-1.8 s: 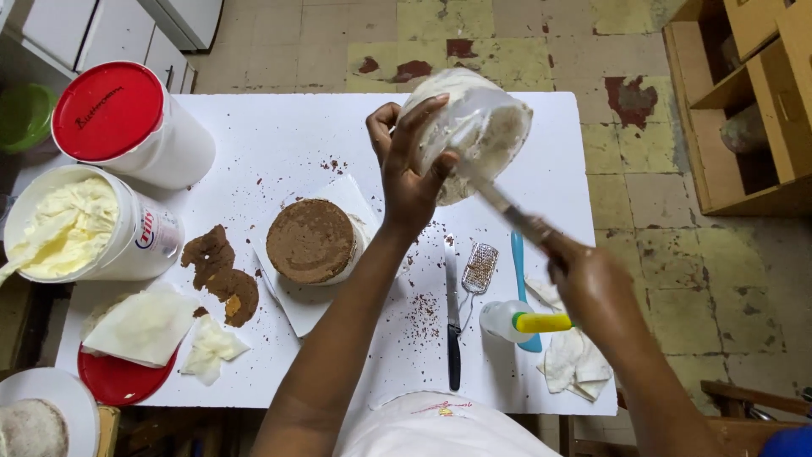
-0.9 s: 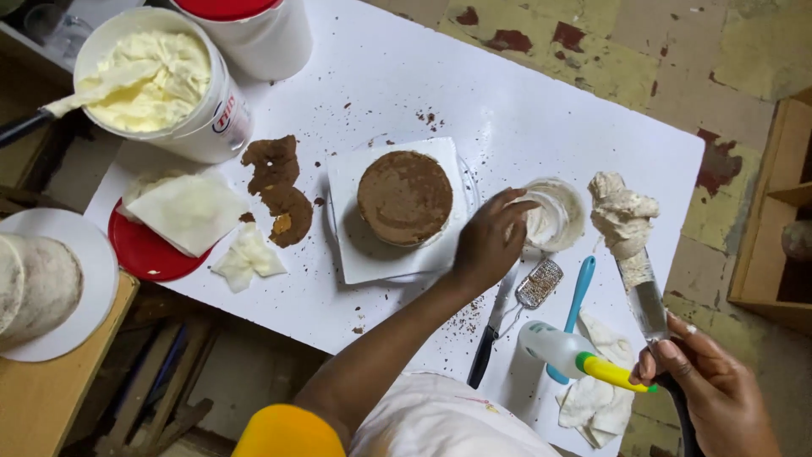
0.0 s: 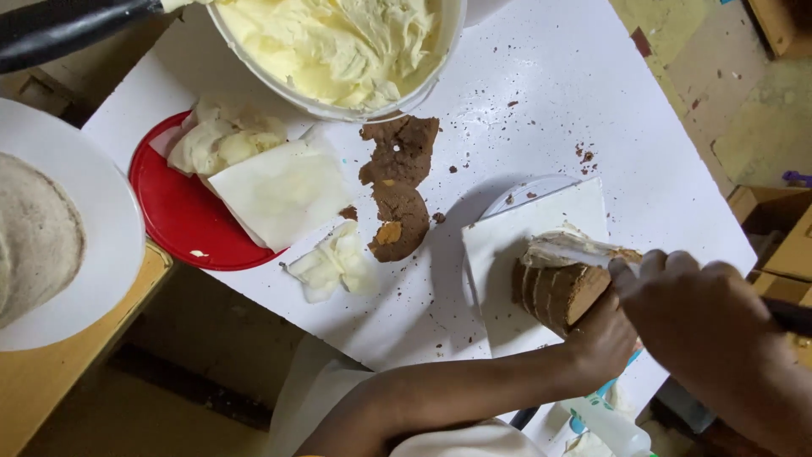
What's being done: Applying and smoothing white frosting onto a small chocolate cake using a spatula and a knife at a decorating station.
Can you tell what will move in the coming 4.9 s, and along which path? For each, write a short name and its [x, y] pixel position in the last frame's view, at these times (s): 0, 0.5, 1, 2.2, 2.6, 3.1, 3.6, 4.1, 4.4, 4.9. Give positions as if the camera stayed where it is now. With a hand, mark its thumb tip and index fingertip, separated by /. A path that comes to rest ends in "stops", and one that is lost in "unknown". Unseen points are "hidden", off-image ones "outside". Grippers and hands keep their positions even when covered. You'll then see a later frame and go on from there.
black-handled metal icing spatula: [647, 267] [667, 246] [629, 267] [671, 238] [638, 251] [642, 262] [675, 247] [644, 283] [678, 246] [647, 284]
small round chocolate layer cake: [565, 282] [575, 278] [558, 264] [578, 272] [564, 258] [572, 262] [587, 275] [570, 268] [588, 284] [556, 272]
square white cake board: [539, 267] [536, 263] [534, 249] [544, 256] [545, 245] [550, 256] [547, 261] [545, 259] [546, 259] [535, 263]
left hand: [637, 338]/[643, 308] [646, 373]/[663, 297] [608, 382]/[639, 324] [626, 375]/[649, 300] [607, 388]/[629, 332] [633, 379]/[652, 312] [645, 385]/[656, 296] [587, 391]/[629, 338] [646, 400]/[652, 316] [583, 389]/[599, 347]
right hand: [648, 282]/[649, 273] [700, 242]/[670, 238] [633, 274]/[607, 244] [662, 236]/[664, 247] [634, 266]/[625, 237] [643, 261]/[638, 268] [683, 240]/[691, 262] [628, 279]/[641, 287] [699, 244]/[679, 250] [623, 279]/[644, 291]

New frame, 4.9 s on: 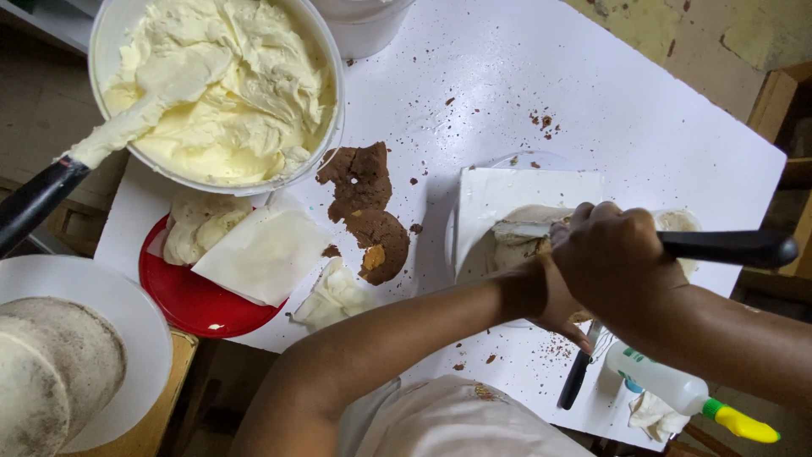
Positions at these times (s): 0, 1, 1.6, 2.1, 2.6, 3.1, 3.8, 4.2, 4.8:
black-handled metal icing spatula: [615, 240] [633, 196] [640, 201] [639, 222] [700, 324] [635, 309] [614, 359] [617, 337] [578, 368]
small clear plastic frosting tub: [675, 235] [675, 235] [675, 235] [675, 235] [675, 235] [636, 236] [642, 238] [655, 245] [655, 245]
small round chocolate layer cake: [539, 248] [541, 243] [543, 241] [544, 234] [590, 257] [590, 257] [590, 257] [590, 257] [580, 250]
round white cake turntable: [520, 232] [519, 232] [520, 230] [524, 239] [496, 231] [496, 231] [496, 231] [496, 231] [509, 239]
left hand: [596, 355]/[609, 308] [651, 324]/[644, 250] [664, 336]/[651, 269] [638, 341]/[641, 273] [668, 294]/[681, 282] [618, 201]/[612, 201] [611, 207]/[611, 207] [716, 173]/[678, 142] [507, 328]/[478, 335]
right hand: [592, 241]/[613, 248] [602, 217]/[607, 213] [601, 217]/[613, 238] [592, 237]/[610, 250] [691, 348]/[669, 342] [619, 340]/[622, 325] [614, 383]/[597, 382] [625, 360]/[611, 353] [579, 392]/[580, 380]

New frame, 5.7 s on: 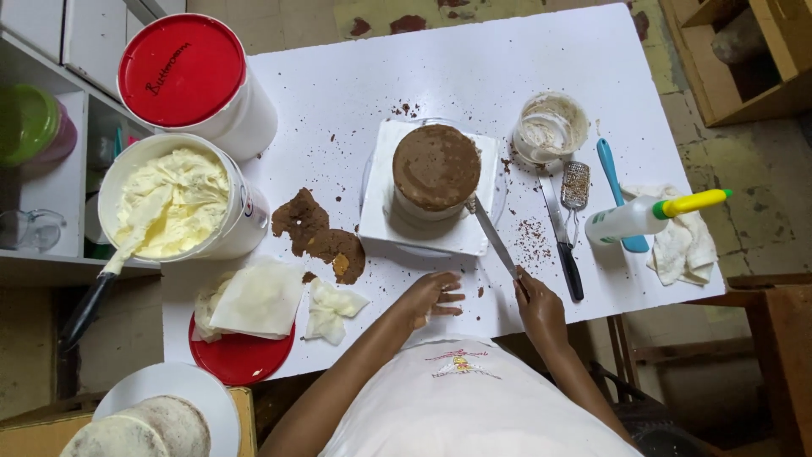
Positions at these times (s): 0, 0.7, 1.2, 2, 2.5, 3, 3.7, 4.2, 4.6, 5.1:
black-handled metal icing spatula: [505, 258] [508, 282] [572, 251] [594, 218] [576, 211] [585, 195] [587, 191] [606, 212] [432, 90] [409, 121]
small clear plastic frosting tub: [549, 129] [549, 129] [549, 129] [549, 125] [577, 109] [562, 121] [558, 124] [546, 127] stops
small round chocolate layer cake: [435, 171] [446, 171] [448, 165] [445, 156] [445, 156] [445, 156] [445, 156] [445, 156] [444, 161] [424, 173]
left hand: [451, 268]/[445, 270] [402, 245]/[382, 248] [475, 266]/[474, 267] [516, 124]/[507, 131] [506, 128]/[516, 115] [538, 117]/[507, 110] [533, 134]/[515, 116] [520, 225]/[524, 233] [436, 243]/[441, 258] [410, 236]/[421, 248]
right hand: [516, 284]/[519, 272] [519, 310]/[521, 290] [579, 273]/[570, 262] [602, 256]/[608, 223] [604, 245]/[585, 246] [599, 227]/[586, 220] [602, 225]/[592, 226] [616, 240]/[602, 236] [425, 88]/[456, 91] [405, 136]/[420, 137]

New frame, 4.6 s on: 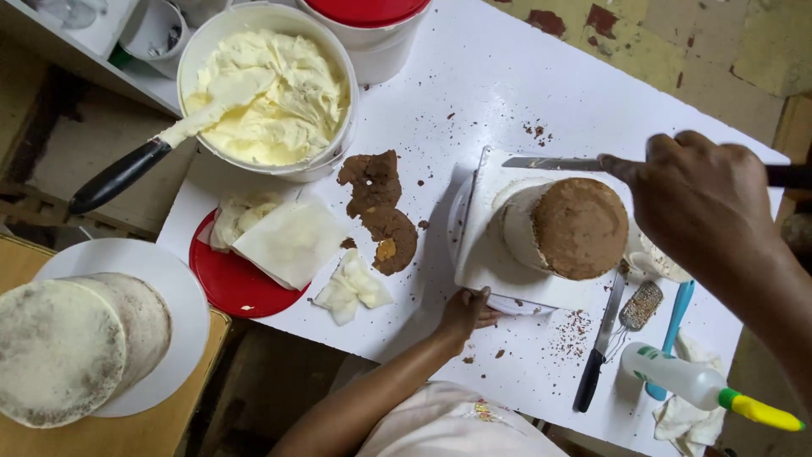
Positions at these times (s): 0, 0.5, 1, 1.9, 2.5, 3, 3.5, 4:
black-handled metal icing spatula: [634, 168] [581, 179] [578, 213] [574, 206] [577, 208] [591, 184] [571, 175] [583, 197]
small round chocolate layer cake: [567, 228] [542, 228] [526, 227] [525, 221] [534, 215] [547, 225] [542, 227] [525, 227]
square white cake board: [533, 228] [518, 225] [514, 228] [512, 225] [518, 222] [519, 228] [516, 227] [511, 228]
round white cake turntable: [520, 237] [512, 232] [508, 225] [510, 226] [512, 224] [513, 229] [509, 228] [503, 220]
left hand: [489, 286]/[485, 302] [470, 266]/[471, 282] [461, 245]/[444, 248] [454, 224]/[450, 237] [445, 213]/[443, 215] [477, 303]/[474, 303] [473, 295]/[462, 285] [434, 206]/[433, 203]
right hand: [633, 163]/[659, 186] [561, 188]/[584, 206] [555, 210]/[565, 223] [552, 205]/[556, 212] [560, 205]/[563, 214] [607, 193]/[589, 166] [568, 176]/[601, 178] [585, 205]/[588, 212]

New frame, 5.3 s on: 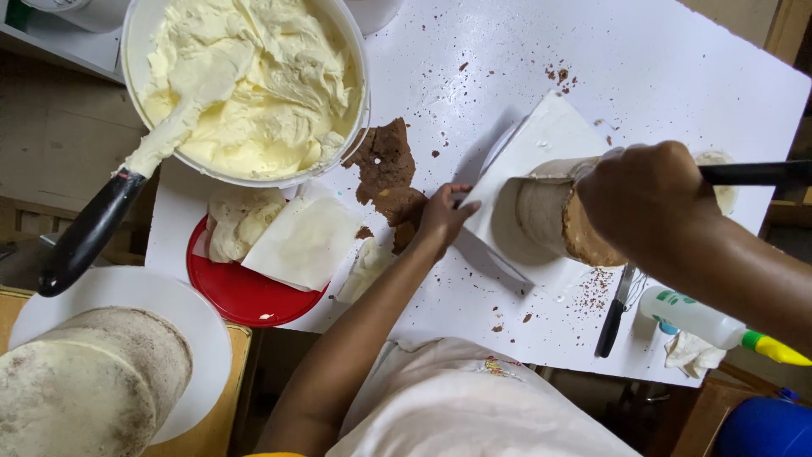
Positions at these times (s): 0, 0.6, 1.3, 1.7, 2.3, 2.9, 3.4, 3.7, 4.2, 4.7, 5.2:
black-handled metal icing spatula: [647, 178] [635, 198] [757, 285] [688, 221] [661, 160] [697, 304] [730, 297] [700, 222] [681, 312] [673, 236] [691, 388]
small clear plastic frosting tub: [713, 182] [713, 182] [713, 182] [713, 182] [713, 182] [713, 182] [713, 182] [677, 181] [657, 173] [656, 171] [739, 195]
small round chocolate layer cake: [577, 211] [582, 180] [567, 177] [588, 185] [595, 186] [608, 189] [649, 212] stops
square white cake board: [548, 197] [554, 186] [543, 194] [557, 188] [556, 185] [575, 194] [590, 207] stops
round white cake turntable: [546, 203] [545, 198] [546, 199] [554, 195] [552, 197] [564, 204] stops
left hand: [480, 204]/[471, 188] [491, 204]/[475, 195] [526, 279]/[504, 246] [531, 279]/[518, 247] [493, 218]/[480, 205] [513, 122]/[497, 118] [775, 176]/[788, 161] [654, 165]/[651, 164] [650, 148]/[641, 153] [661, 153]/[648, 153] [803, 211]/[770, 174]
right hand: [619, 188]/[634, 206] [598, 217]/[616, 218] [806, 313]/[746, 264] [682, 238]/[632, 224] [658, 176]/[657, 168] [674, 307]/[682, 313] [730, 335]/[711, 329] [675, 252]/[674, 241] [670, 350]/[685, 326] [674, 259]/[650, 260] [659, 386]/[667, 377]

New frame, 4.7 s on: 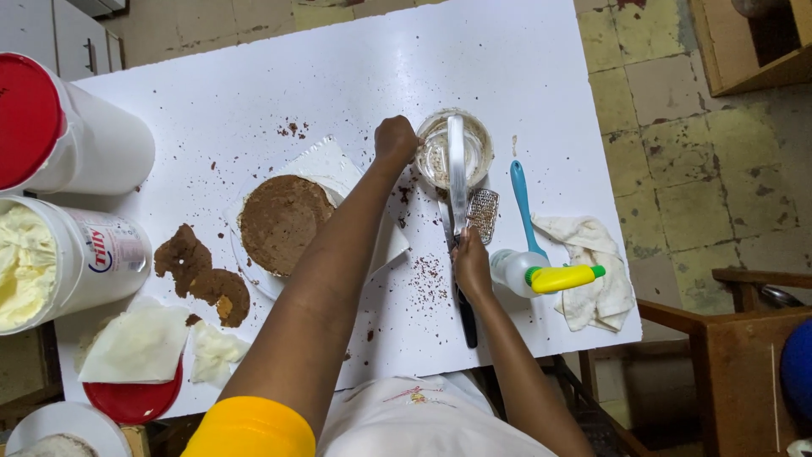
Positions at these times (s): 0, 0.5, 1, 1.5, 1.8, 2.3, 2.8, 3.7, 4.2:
black-handled metal icing spatula: [459, 209] [568, 357] [737, 278] [585, 282] [521, 299] [632, 242] hidden hidden hidden
white cloth towel: [587, 273] [587, 273] [616, 282] [509, 318] [434, 319] [506, 309] [640, 319] hidden hidden
left hand: [421, 142]/[412, 147] [445, 155]/[431, 132] [402, 235]/[468, 219] [547, 391]/[572, 334] [483, 410]/[502, 330] [525, 349]/[530, 320] [607, 392]/[582, 385] [204, 368]/[203, 354] outside
right hand: [467, 231]/[458, 240] [525, 367]/[541, 353] [659, 290]/[671, 296] [547, 326]/[525, 291] [441, 375]/[441, 318] [541, 342]/[542, 310] [602, 307]/[622, 262] unknown

